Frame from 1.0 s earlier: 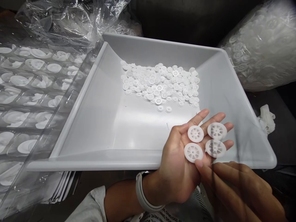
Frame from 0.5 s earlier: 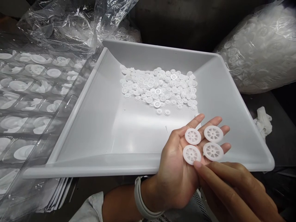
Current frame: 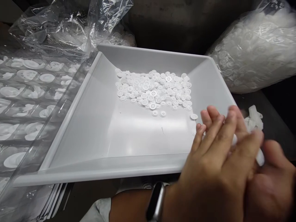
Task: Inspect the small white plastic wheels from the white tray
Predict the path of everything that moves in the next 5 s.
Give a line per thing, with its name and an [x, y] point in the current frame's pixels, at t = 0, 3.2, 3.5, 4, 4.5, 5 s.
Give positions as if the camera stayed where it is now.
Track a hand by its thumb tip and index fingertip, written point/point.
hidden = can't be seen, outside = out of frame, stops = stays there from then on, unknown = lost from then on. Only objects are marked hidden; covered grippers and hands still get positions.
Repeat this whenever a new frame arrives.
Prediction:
handful of white plastic wheels: hidden hidden hidden hidden [178, 90] [174, 96]
left hand: [257, 161]/[256, 120] [83, 61]/[81, 57] [80, 71]/[76, 59] unknown

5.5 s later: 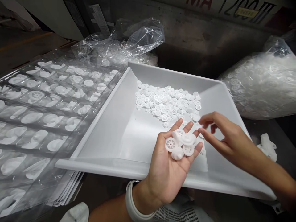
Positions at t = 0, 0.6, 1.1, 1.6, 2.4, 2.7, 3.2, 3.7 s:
handful of white plastic wheels: [180, 144] [184, 144] [182, 144] [183, 144] [191, 147] stops
left hand: [174, 130]/[181, 121] [182, 130]/[181, 120] [178, 129]/[178, 120] [179, 132]/[177, 121] [190, 138]/[196, 123] [190, 137]/[195, 122] [189, 137]/[191, 124] [187, 136]/[186, 126]
right hand: [200, 139]/[197, 130] [196, 119]/[198, 121] [186, 151]/[185, 135] [196, 147]/[201, 142] [209, 149]/[209, 138] [206, 150]/[205, 141] [215, 149]/[211, 146] [218, 150]/[226, 138]

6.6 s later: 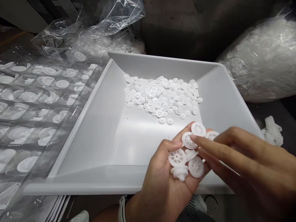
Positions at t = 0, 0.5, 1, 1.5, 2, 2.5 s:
left hand: [184, 140]/[196, 124] [180, 138]/[190, 120] [177, 136]/[187, 119] [181, 138]/[194, 121] [182, 137]/[196, 120] [180, 136]/[194, 120]
right hand: [212, 157]/[191, 140] [201, 150]/[191, 147] [243, 150]/[232, 140] [197, 153]/[190, 153] [205, 132]/[200, 120] [210, 138]/[208, 129]

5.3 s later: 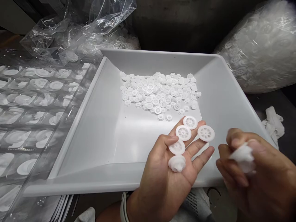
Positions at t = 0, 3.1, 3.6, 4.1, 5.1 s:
handful of white plastic wheels: [186, 141] [189, 137] [192, 136] [197, 139] [197, 140]
left hand: [181, 134]/[187, 120] [191, 143]/[187, 114] [194, 143]/[186, 115] [197, 146]/[193, 118] [195, 146]/[194, 120]

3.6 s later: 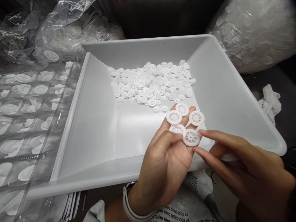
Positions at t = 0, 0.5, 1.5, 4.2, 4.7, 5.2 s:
handful of white plastic wheels: [185, 124] [190, 126] [190, 127] [189, 128] [190, 129] [226, 125]
left hand: [186, 130]/[178, 104] [189, 132]/[185, 106] [187, 133]/[186, 107] [172, 120]/[184, 110] [171, 121]/[184, 111] [238, 154]/[209, 96]
right hand: [203, 152]/[204, 138] [201, 151]/[198, 141] [215, 167]/[212, 169] unknown

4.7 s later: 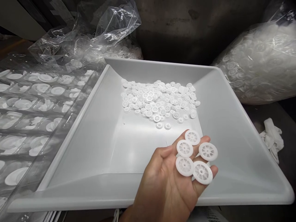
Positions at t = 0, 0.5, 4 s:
handful of white plastic wheels: [196, 156] [238, 167] hidden
left hand: [178, 145]/[190, 134] [251, 202]/[222, 133] [76, 73]/[74, 72]

